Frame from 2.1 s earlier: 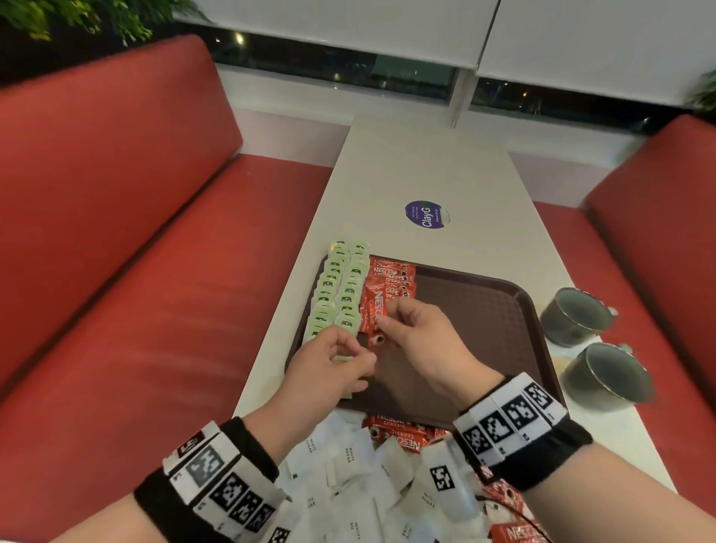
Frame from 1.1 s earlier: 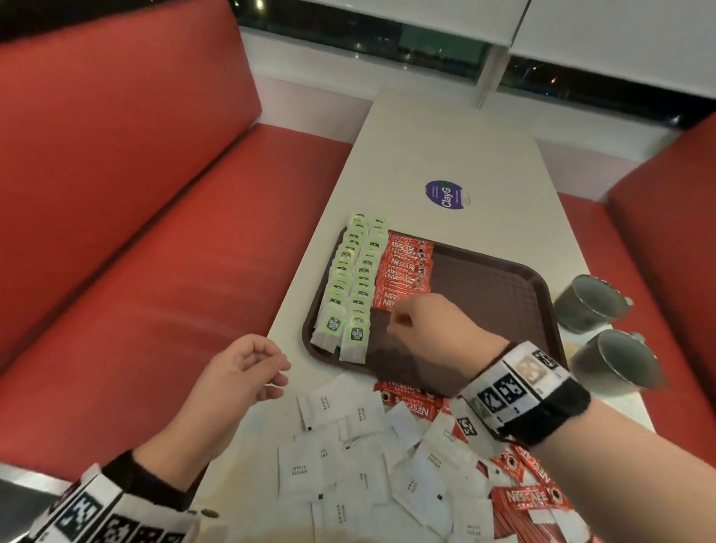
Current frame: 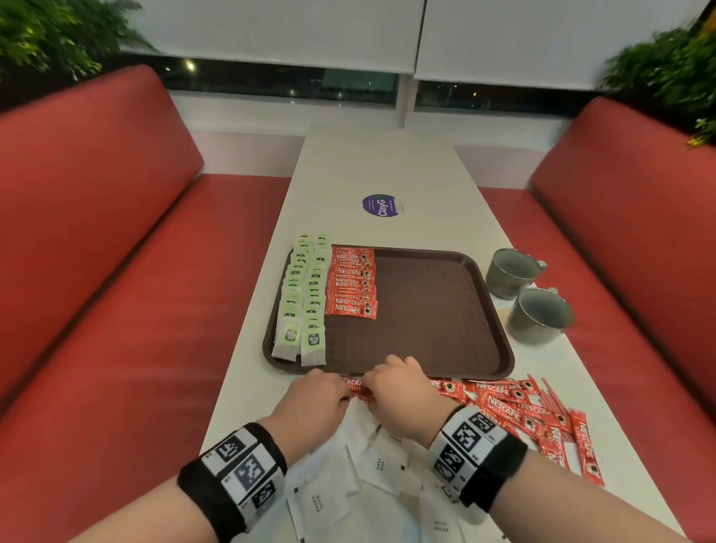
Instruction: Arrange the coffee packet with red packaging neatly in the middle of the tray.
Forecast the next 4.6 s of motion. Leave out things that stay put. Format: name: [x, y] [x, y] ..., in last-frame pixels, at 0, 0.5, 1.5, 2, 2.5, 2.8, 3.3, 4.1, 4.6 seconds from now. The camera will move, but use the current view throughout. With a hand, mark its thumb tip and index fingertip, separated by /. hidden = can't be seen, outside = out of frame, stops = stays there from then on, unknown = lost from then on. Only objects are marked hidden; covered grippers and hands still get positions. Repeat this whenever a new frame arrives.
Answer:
red Nescafe coffee packet: hidden hidden hidden [495, 405] [484, 403] [494, 380] [473, 338] [387, 363] [358, 330]
red Nescafe coffee packet: hidden hidden hidden hidden hidden hidden [431, 376] [358, 360] [308, 318]
red Nescafe coffee packet: [357, 387] [346, 391] [381, 392] [345, 391] [388, 395] [423, 394] [420, 383] [351, 363] [298, 325]
red Nescafe coffee packet: hidden hidden hidden [338, 386] [380, 390] [413, 390] [415, 384] [332, 346] [286, 325]
left hand: [345, 393]/[348, 396] [334, 430]/[343, 409] [403, 384]/[420, 385] [362, 383]/[366, 398] [408, 387]/[409, 404] [450, 390]/[437, 407] [452, 389]/[454, 393] [378, 375]/[360, 383] [325, 331]/[323, 341]
right hand: [374, 390]/[369, 388] [374, 389]/[370, 393] [369, 418]/[370, 423] [487, 427]/[506, 389] [505, 419]/[495, 414] [502, 408]/[519, 424] [465, 376]/[458, 379] [395, 362]/[404, 365] [385, 325]/[388, 328]

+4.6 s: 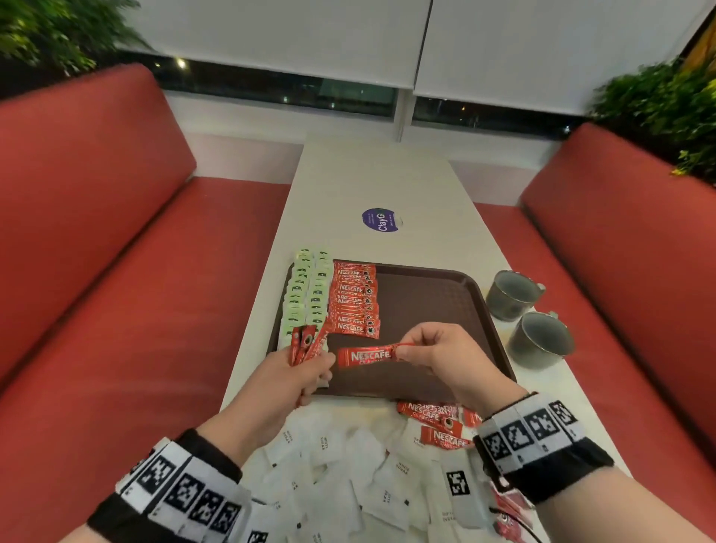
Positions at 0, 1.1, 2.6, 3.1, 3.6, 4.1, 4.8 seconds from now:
red Nescafe coffee packet: [368, 356] [354, 333] hidden hidden hidden hidden hidden
red Nescafe coffee packet: [318, 343] [284, 373] [342, 341] [338, 335] [346, 339] [354, 343] [354, 343]
red Nescafe coffee packet: [307, 349] [267, 374] [248, 396] [260, 389] [293, 370] [336, 389] [351, 347]
red Nescafe coffee packet: [295, 349] [256, 378] hidden [251, 381] [279, 364] [302, 362] [259, 386]
left hand: [335, 357]/[332, 367] [286, 362]/[291, 364] [256, 363]/[259, 373] [263, 363]/[275, 360] [300, 346]/[307, 334] [325, 364]/[324, 375] [263, 367]/[272, 378]
right hand: [396, 351]/[399, 356] [366, 332]/[389, 333] [355, 337]/[355, 334] [354, 325]/[345, 326] [309, 360]/[316, 362] [359, 388]/[361, 380] [371, 346]/[374, 344]

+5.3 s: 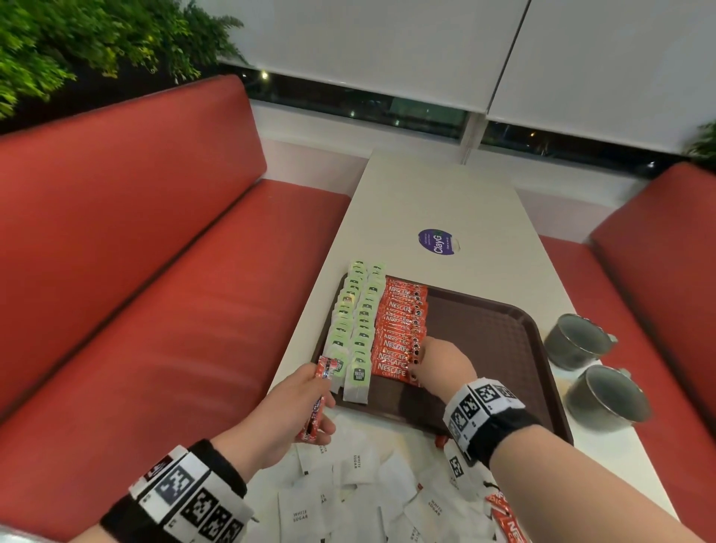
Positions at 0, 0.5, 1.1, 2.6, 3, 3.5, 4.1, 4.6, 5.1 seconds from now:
red Nescafe coffee packet: [319, 400] [368, 394] [382, 369] [397, 386] stops
red Nescafe coffee packet: hidden hidden hidden hidden outside outside outside outside [607, 485]
red Nescafe coffee packet: hidden hidden hidden hidden [506, 500] [529, 515] [519, 528] [629, 525] [568, 520]
left hand: [327, 379]/[334, 389] [358, 387]/[367, 396] [361, 375]/[357, 372] [256, 412]/[260, 405] [382, 442]/[389, 441] [554, 539]/[555, 503] outside/[546, 523] outside/[634, 498] [603, 526]/[605, 539]
right hand: [410, 360]/[414, 360] [392, 391]/[383, 391] [396, 401]/[400, 385] [434, 344]/[436, 350] outside outside outside/[623, 536] [641, 529]/[656, 527] [638, 533]/[655, 542]

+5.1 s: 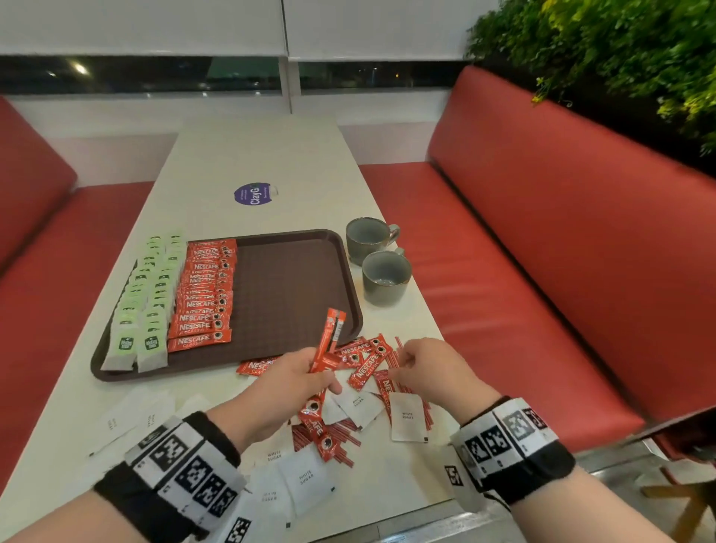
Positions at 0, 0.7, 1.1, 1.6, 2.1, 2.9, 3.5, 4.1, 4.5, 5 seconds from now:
red Nescafe coffee packet: [387, 386] [374, 373] [326, 365] [234, 349] [208, 343] [199, 345] [195, 335] [202, 333] stops
red Nescafe coffee packet: [331, 339] [287, 348] [300, 348] [184, 297] [148, 323] [35, 373] [68, 371] [112, 358] [143, 330] [163, 298]
red Nescafe coffee packet: [319, 381] [276, 383] [282, 374] [169, 332] [127, 348] [13, 400] [27, 398] [26, 373] [21, 349] [78, 350]
left hand: [341, 372]/[343, 381] [303, 367]/[297, 377] [309, 377]/[307, 383] [204, 334]/[202, 336] [157, 354]/[159, 349] [27, 391]/[42, 399] [40, 390]/[55, 396] [61, 368]/[61, 328] [76, 351]/[70, 348] [82, 353]/[83, 344]
right hand: [386, 365]/[399, 367] [367, 357]/[373, 367] [328, 347]/[323, 347] [246, 371]/[234, 371] [208, 340]/[210, 324] [209, 339]/[201, 340] [203, 324]/[200, 326] [101, 348]/[94, 350] [136, 355]/[142, 340] [151, 296]/[150, 303]

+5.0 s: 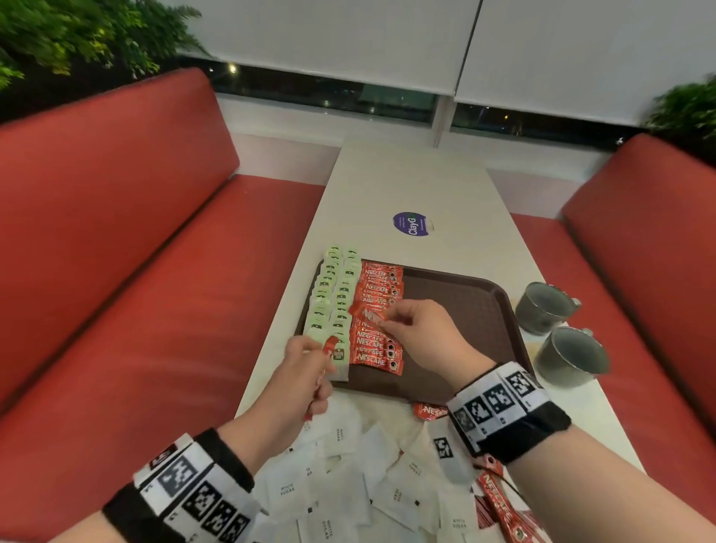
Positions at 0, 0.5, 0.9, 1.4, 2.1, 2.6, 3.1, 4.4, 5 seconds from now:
red Nescafe coffee packet: [375, 321] [369, 360] [368, 366] [373, 364] [373, 364] [373, 364] [373, 364] [373, 364] hidden
red Nescafe coffee packet: [326, 358] [279, 401] [293, 396] [346, 327] [365, 371] [383, 370] stops
red Nescafe coffee packet: hidden hidden hidden hidden hidden [515, 437] [507, 436] [509, 442] [517, 410]
bunch of red Nescafe coffee packets: hidden hidden hidden hidden hidden [456, 419] [474, 424] [463, 434] [427, 399]
left hand: [327, 362]/[328, 353] [284, 393]/[290, 387] [288, 391]/[304, 389] [332, 328]/[336, 323] [216, 426]/[219, 421] [269, 412]/[274, 407] [469, 429]/[470, 417] [461, 427]/[456, 417] [436, 398]/[443, 395]
right hand: [380, 322]/[379, 328] [384, 352]/[379, 355] [377, 343]/[377, 343] [349, 320]/[355, 332] [382, 364]/[370, 366] [503, 392]/[499, 398] [509, 451]/[505, 431] [530, 443]/[508, 439] [518, 412]/[513, 412]

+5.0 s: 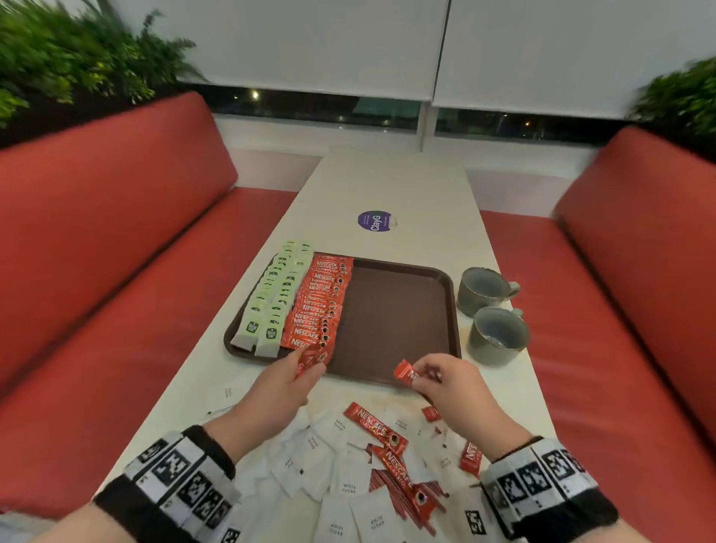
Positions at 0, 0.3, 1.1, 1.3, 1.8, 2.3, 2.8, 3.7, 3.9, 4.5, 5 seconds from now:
red Nescafe coffee packet: [409, 375] [378, 384] [285, 335] [262, 324] [274, 336] [294, 310] [296, 344] [277, 339] stops
red Nescafe coffee packet: hidden [346, 353] [264, 319] [245, 311] [241, 333] [201, 340] [146, 369] [209, 346] [232, 361] [297, 355] [301, 347]
bunch of red Nescafe coffee packets: [312, 358] [326, 357] [233, 342] [227, 314] [223, 330] [183, 350] [121, 373] [170, 334] [184, 347] [167, 371] [182, 361]
left hand: [324, 360]/[332, 357] [361, 376]/[355, 370] [271, 330]/[284, 335] [259, 310]/[259, 317] [254, 346]/[247, 349] [215, 338]/[214, 338] [157, 369]/[160, 369] [211, 332]/[202, 334] [220, 351]/[217, 352] [189, 361]/[190, 360] [192, 346]/[209, 350]
right hand: [412, 377]/[408, 377] [345, 361]/[345, 361] [201, 356]/[193, 336] [259, 335]/[274, 302] [276, 340]/[275, 346] [302, 317]/[300, 325] [321, 339]/[313, 346] [214, 367]/[216, 362] [250, 372]/[247, 372] [316, 354]/[315, 354] [317, 344]/[320, 346]

